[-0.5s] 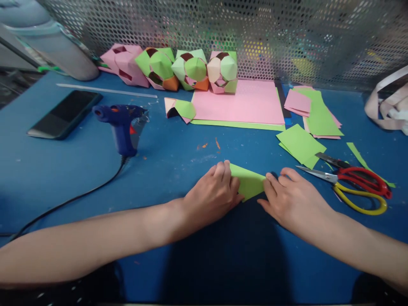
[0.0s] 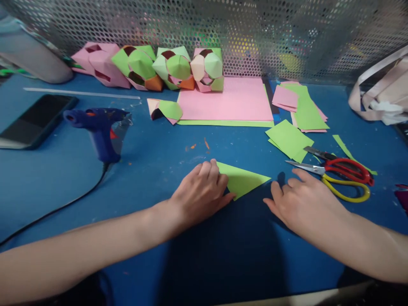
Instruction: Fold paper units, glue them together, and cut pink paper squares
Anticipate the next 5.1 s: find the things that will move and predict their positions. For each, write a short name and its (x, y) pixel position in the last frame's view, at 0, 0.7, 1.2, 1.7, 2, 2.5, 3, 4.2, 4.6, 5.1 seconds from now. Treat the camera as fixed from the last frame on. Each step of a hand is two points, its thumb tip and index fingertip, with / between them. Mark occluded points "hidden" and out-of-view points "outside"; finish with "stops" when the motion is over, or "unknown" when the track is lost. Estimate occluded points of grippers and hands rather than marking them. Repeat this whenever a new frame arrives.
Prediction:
green paper square: (238, 180) (242, 180) (238, 171) (240, 174) (237, 180) (235, 181) (233, 182) stops
left hand: (230, 192)/(218, 177) (236, 187)/(239, 174) (226, 164)/(228, 157) (222, 165)/(226, 164) (218, 163)/(224, 162) (217, 166)/(222, 171) (215, 166)/(220, 171) stops
right hand: (266, 197)/(274, 187) (253, 174)/(244, 169) (248, 168)/(247, 141) (251, 168)/(246, 148) (252, 170)/(241, 169) (247, 183)/(232, 178) (245, 192)/(236, 189) (246, 187)/(233, 181) (247, 190)/(235, 185) (246, 189)/(236, 187)

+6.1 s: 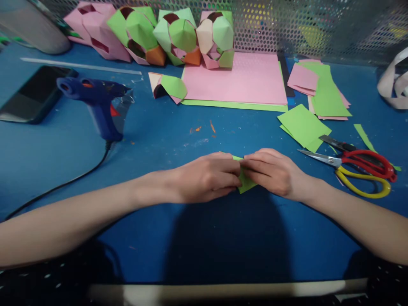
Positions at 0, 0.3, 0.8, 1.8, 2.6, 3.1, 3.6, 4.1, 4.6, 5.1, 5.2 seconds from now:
green paper square: (244, 174) (243, 173) (243, 173) (250, 172) (244, 171) (245, 171) (250, 156) (249, 154) (241, 163) (235, 163) (234, 164)
left hand: (236, 187)/(239, 194) (238, 190)/(239, 196) (238, 189)/(238, 195) (245, 211)/(238, 198) (241, 217)/(229, 179) (238, 185)/(236, 153) (233, 147)/(235, 153) (233, 139)/(231, 138) (222, 137)/(232, 141) (215, 138)/(229, 140) (218, 142)/(232, 142)
right hand: (251, 178)/(243, 176) (251, 177)/(244, 176) (251, 178)/(243, 175) (280, 176)/(280, 181) (275, 188)/(265, 173) (274, 180)/(271, 160) (263, 153)/(264, 126) (267, 152)/(268, 119) (259, 163)/(245, 158) (250, 170)/(239, 164) (251, 171)/(238, 166)

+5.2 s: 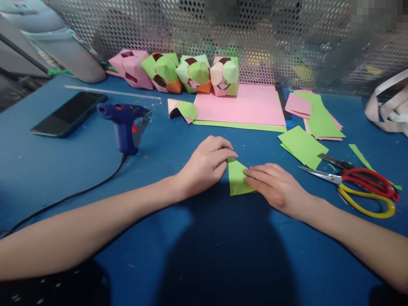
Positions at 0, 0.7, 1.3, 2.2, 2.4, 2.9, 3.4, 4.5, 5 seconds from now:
green paper square: (239, 178) (239, 182) (242, 181) (240, 179) (241, 178) (240, 179) (242, 181) (239, 172) (247, 180)
left hand: (224, 157)/(237, 158) (235, 177)/(241, 176) (238, 190)/(243, 182) (233, 190)/(227, 179) (232, 190)/(228, 179) (233, 192)/(229, 179) (234, 193)/(226, 182) (235, 168)/(245, 160) (242, 184)/(255, 162)
right hand: (255, 186)/(243, 180) (251, 189)/(241, 182) (250, 187)/(241, 181) (268, 186)/(271, 196) (268, 190)/(268, 197) (266, 190)/(260, 193) (267, 190)/(263, 191) (256, 172)/(254, 159) (264, 181)/(264, 168)

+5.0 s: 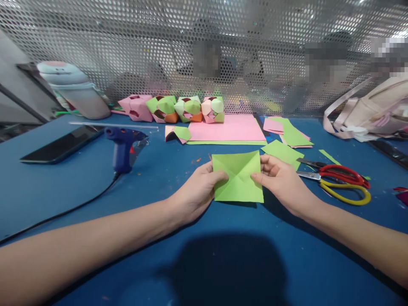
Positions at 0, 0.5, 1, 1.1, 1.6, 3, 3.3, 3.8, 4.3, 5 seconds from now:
green paper square: (237, 177) (238, 179) (239, 180) (242, 183) (239, 172) (238, 176) (240, 178) (241, 184) (244, 194) (244, 196)
left hand: (232, 180)/(241, 161) (236, 181)/(240, 164) (234, 168)/(236, 166) (234, 166)/(235, 169) (234, 170)/(233, 163) (236, 168)/(236, 164) (239, 169)/(240, 163) (240, 175)/(240, 177) (245, 186)/(244, 193) (247, 189)/(248, 195)
right hand: (251, 175)/(250, 165) (250, 178)/(248, 167) (252, 179)/(246, 168) (255, 179)/(244, 168) (251, 172)/(252, 159) (252, 171)/(255, 158) (252, 168)/(252, 166) (248, 169)/(251, 168) (243, 176)/(247, 178) (245, 173)/(246, 179)

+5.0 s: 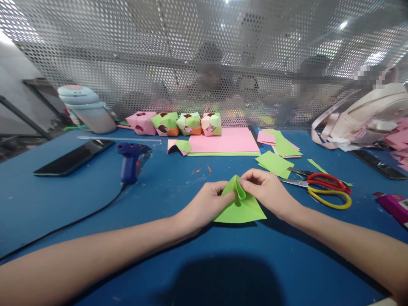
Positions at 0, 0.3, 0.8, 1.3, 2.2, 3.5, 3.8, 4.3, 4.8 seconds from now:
left hand: (241, 195)/(242, 201) (239, 194)/(240, 201) (238, 191)/(238, 196) (235, 188)/(233, 196) (233, 190)/(230, 198) (227, 191)/(239, 191) (236, 189)/(238, 192) (236, 191)/(238, 190) (235, 187)/(240, 190)
right hand: (239, 181)/(240, 187) (239, 183)/(240, 188) (242, 188)/(240, 190) (241, 187)/(240, 190) (239, 191)/(241, 194) (248, 191)/(236, 194) (248, 193)/(234, 194) (242, 191)/(236, 192) (242, 190)/(240, 190)

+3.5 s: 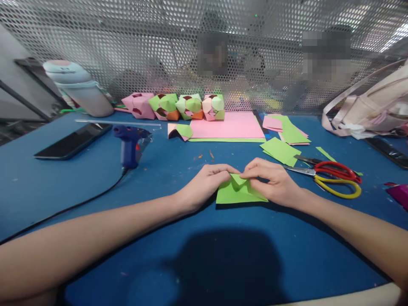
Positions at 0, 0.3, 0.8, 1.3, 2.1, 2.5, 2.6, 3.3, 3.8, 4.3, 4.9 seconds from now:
green paper square: (239, 190) (239, 189) (238, 187) (239, 184) (240, 186) (239, 185) (239, 185) (239, 189) (238, 186) (234, 180) (242, 182)
left hand: (230, 178)/(243, 178) (240, 176)/(242, 179) (239, 178)/(242, 177) (239, 174)/(243, 177) (239, 175)/(244, 177) (233, 179)/(241, 175) (234, 179)/(242, 176) (235, 180)/(236, 184) (234, 177)/(235, 181) (229, 176)/(227, 176) (236, 180)/(231, 179)
right hand: (253, 179)/(240, 181) (253, 180)/(237, 181) (247, 178)/(240, 179) (246, 177)/(243, 177) (246, 178)/(245, 179) (247, 177)/(244, 176) (247, 177)/(244, 177) (243, 179)/(241, 182) (244, 176)/(239, 179) (243, 181)/(239, 164) (247, 172)/(248, 168)

